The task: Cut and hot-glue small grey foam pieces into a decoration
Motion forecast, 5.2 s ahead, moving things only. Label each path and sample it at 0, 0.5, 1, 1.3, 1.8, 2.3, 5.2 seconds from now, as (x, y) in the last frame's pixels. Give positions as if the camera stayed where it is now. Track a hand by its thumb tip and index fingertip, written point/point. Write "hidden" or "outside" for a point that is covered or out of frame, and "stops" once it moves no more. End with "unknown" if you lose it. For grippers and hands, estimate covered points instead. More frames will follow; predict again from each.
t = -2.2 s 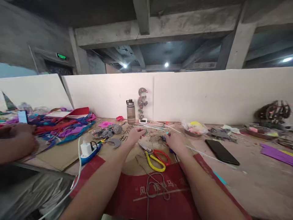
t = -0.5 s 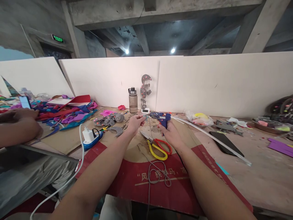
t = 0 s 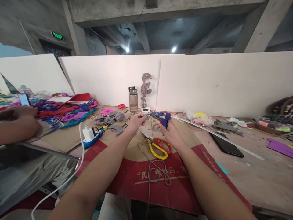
blue hot glue gun: (163, 117) (163, 117) (163, 117) (163, 117) (162, 118) (162, 118) (172, 128)

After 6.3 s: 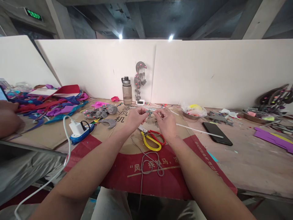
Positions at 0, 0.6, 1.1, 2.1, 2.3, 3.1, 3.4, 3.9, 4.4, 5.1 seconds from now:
left hand: (150, 113)/(147, 114) (151, 115)/(150, 116) (151, 115)/(149, 116) (155, 114)/(151, 117) (153, 115)/(151, 117) (154, 115)/(151, 117) (155, 116)/(154, 117) (156, 116)/(153, 116) (153, 115)/(152, 117) (152, 114)/(150, 115)

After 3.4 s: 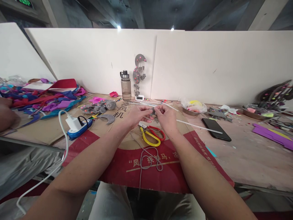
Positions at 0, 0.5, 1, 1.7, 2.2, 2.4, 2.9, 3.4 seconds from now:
left hand: (155, 112)/(154, 112) (155, 111)/(153, 111) (152, 111)/(151, 113) (151, 110)/(149, 111) (152, 110)/(151, 112) (153, 110)/(152, 112) (149, 109)/(151, 110) (144, 105)/(140, 112)
right hand: (156, 109)/(155, 111) (156, 109)/(157, 108) (154, 110)/(154, 111) (154, 109)/(155, 108) (154, 110)/(154, 111) (154, 110)/(154, 111) (156, 110)/(156, 112) (155, 110)/(161, 112)

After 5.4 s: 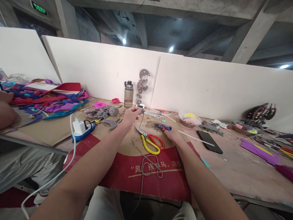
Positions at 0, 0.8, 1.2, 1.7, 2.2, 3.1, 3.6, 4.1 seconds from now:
blue hot glue gun: (164, 128) (163, 111) (160, 113) (159, 113) (158, 114) (159, 114) (166, 113) (168, 126)
right hand: (165, 131)/(166, 132) (159, 119)/(160, 117) (158, 119)/(159, 113) (158, 121)/(159, 113) (157, 121)/(157, 115) (158, 121)/(157, 115) (163, 118)/(165, 118) (169, 126)/(171, 126)

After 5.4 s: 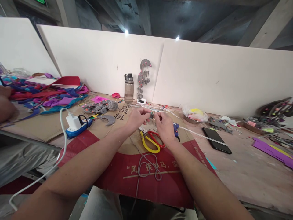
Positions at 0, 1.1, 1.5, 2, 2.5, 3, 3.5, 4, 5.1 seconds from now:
small grey foam piece on a cord: (152, 115) (155, 118) (155, 118) (153, 118) (153, 119) (154, 120) (152, 122) (155, 120) (155, 120)
left hand: (151, 115)/(151, 114) (155, 119)/(156, 118) (156, 118)/(155, 118) (154, 117)/(152, 119) (153, 118)/(152, 119) (155, 117)/(154, 119) (154, 119)/(152, 121) (141, 110)/(136, 114) (149, 111)/(147, 118)
right hand: (156, 114)/(155, 120) (158, 114)/(156, 121) (158, 114)/(156, 122) (156, 116)/(155, 122) (155, 118)/(156, 123) (156, 118)/(157, 120) (154, 119)/(155, 122) (157, 116)/(161, 121) (157, 118)/(159, 122)

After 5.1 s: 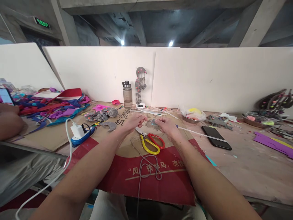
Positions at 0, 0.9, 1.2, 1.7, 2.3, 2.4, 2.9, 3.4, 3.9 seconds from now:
left hand: (147, 115)/(146, 122) (153, 121)/(151, 122) (154, 122)/(152, 123) (146, 117)/(145, 118) (144, 115)/(138, 120) (144, 114)/(138, 120) (152, 122)/(152, 123) stops

